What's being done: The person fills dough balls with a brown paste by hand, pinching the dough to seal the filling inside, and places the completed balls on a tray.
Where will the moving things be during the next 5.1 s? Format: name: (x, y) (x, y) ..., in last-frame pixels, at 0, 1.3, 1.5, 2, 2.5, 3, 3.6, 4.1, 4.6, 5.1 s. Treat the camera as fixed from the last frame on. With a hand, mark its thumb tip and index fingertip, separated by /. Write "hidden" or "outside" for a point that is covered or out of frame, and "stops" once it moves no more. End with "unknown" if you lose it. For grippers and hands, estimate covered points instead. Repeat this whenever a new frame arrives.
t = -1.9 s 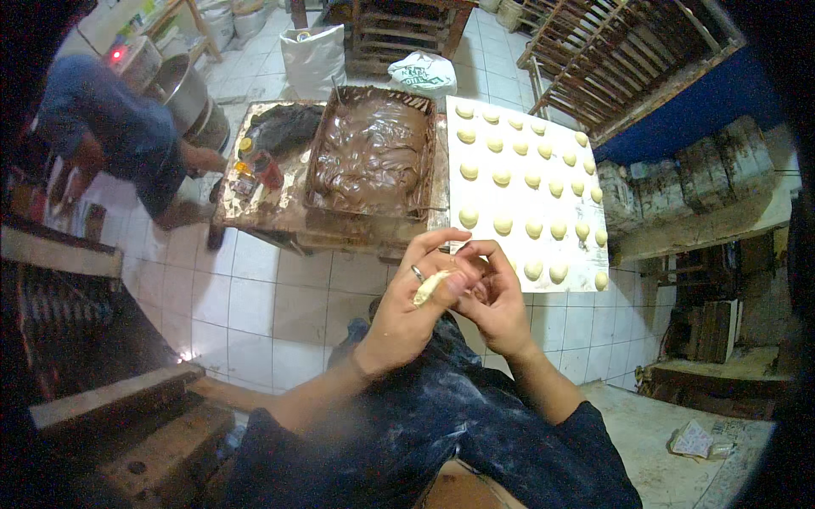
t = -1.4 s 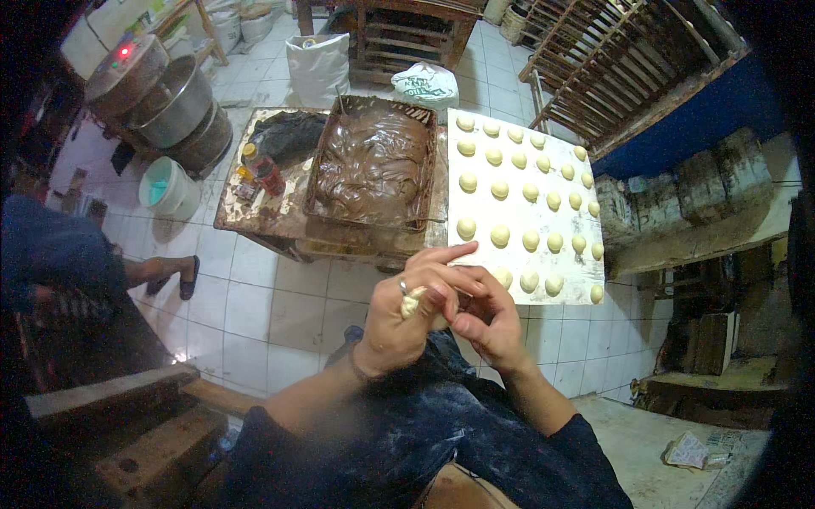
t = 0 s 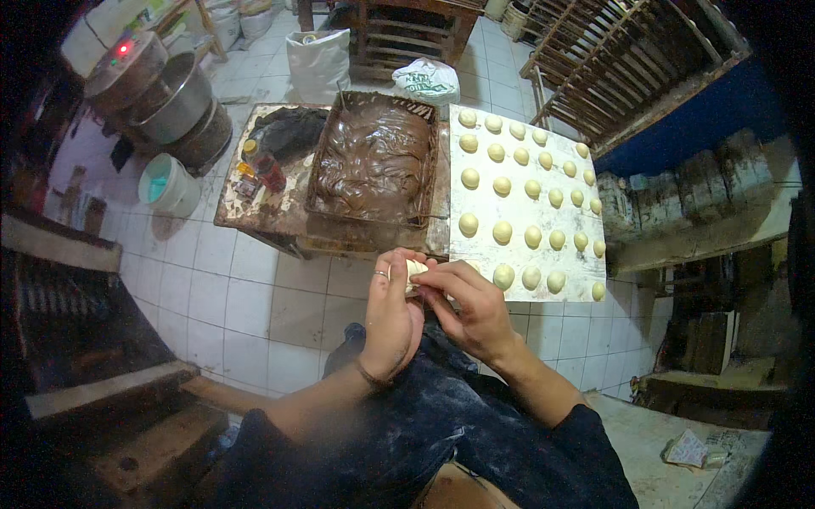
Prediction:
pale dough ball: (415, 274) (582, 286) (576, 281) stops
pale dough ball: (597, 291) (597, 291) (597, 291) (597, 291) (598, 289) (602, 302) (583, 309) (575, 304) (573, 303) (573, 311)
left hand: (392, 256)/(415, 257) (518, 313)/(510, 306) (447, 325)/(441, 324) (393, 367)/(390, 369) (460, 321)/(454, 320) (598, 306)/(587, 294) (578, 315)/(572, 297) (568, 305)/(567, 294) (569, 303)/(563, 293) (576, 318)/(566, 303)
right hand: (425, 296)/(420, 276) (570, 291)/(575, 280) (566, 280)/(573, 265) (566, 274)/(572, 258) (591, 290)/(601, 278) (597, 309)/(597, 283) (582, 304)/(574, 299) (574, 309)/(564, 306) (579, 306)/(569, 308) (577, 310)/(569, 302)

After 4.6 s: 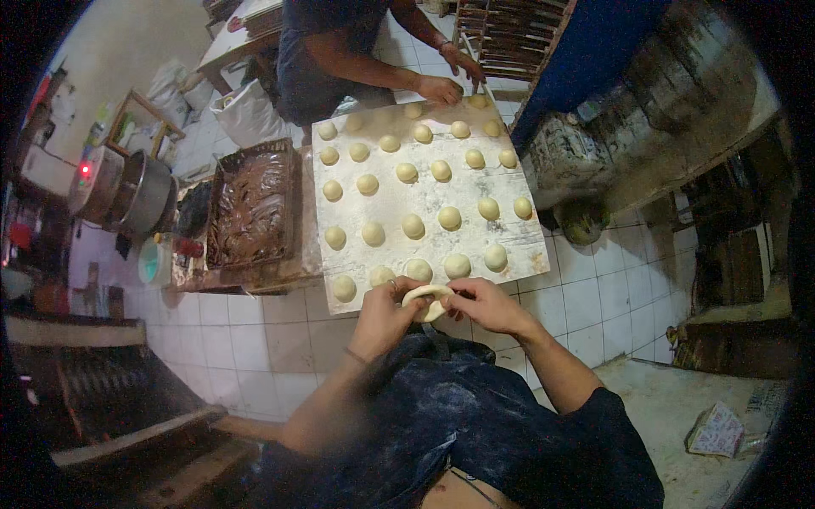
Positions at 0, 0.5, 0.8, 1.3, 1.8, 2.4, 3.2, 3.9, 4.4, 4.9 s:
pale dough ball: (428, 300) (426, 310) (429, 318) (420, 312) (347, 321) (244, 309) (211, 281) (210, 273) (201, 262) (207, 261)
metal spoon: hidden hidden hidden hidden hidden (289, 248) (256, 261) (219, 269) (275, 253) hidden
left hand: (426, 301)/(423, 289) (436, 318)/(432, 300) (441, 329)/(445, 304) (440, 323)/(447, 309) (353, 315)/(362, 299) (245, 303)/(249, 295) (202, 275)/(214, 272) (196, 251)/(221, 261) (189, 249)/(207, 249) (199, 245)/(216, 242)
right hand: (444, 301)/(440, 304) (436, 308)/(435, 298) (438, 315)/(434, 305) (431, 312)/(429, 302) (393, 279)/(391, 274) (300, 245)/(308, 249) (270, 256)/(272, 260) (244, 267)/(229, 264) (288, 253)/(292, 247) (219, 268)/(212, 248)

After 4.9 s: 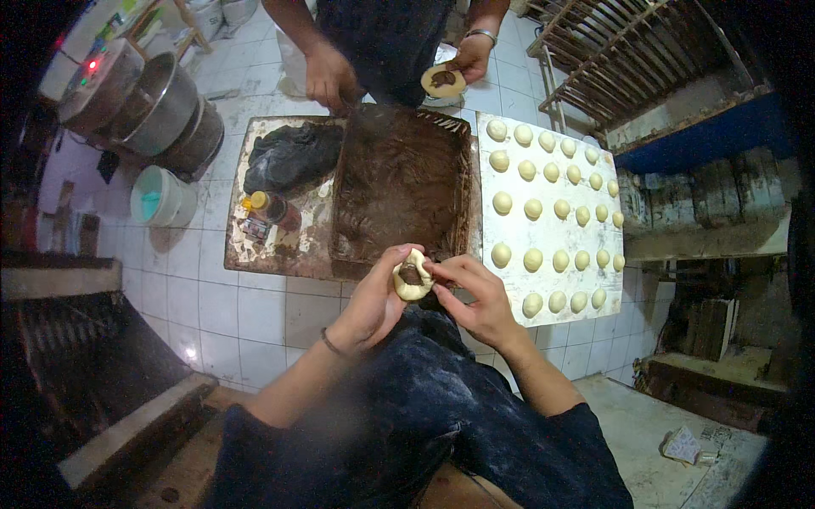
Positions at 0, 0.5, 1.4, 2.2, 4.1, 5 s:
pale dough ball: (411, 276) (420, 278) (436, 307) (439, 308) (423, 300) (427, 296)
left hand: (396, 247)/(421, 248) (410, 268)/(426, 249) (420, 305)/(427, 289) (420, 316)/(427, 299) (444, 319)/(446, 262) (444, 317)/(445, 285)
right hand: (438, 291)/(433, 262) (445, 289)/(444, 272) (455, 326)/(462, 303) (467, 322)/(460, 298) (443, 320)/(439, 301) (446, 310)/(437, 289)

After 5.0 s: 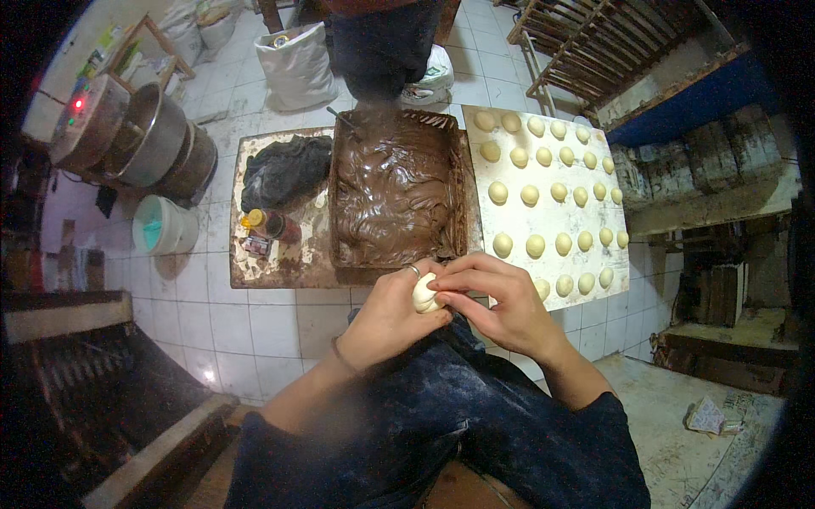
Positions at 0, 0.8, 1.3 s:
pale dough ball: (428, 293) (450, 289) (454, 302)
left hand: (447, 312)/(445, 280) (486, 312)/(488, 268) (498, 325)/(497, 291)
right hand: (447, 304)/(437, 285) (456, 309)/(460, 256) (473, 304)/(464, 256)

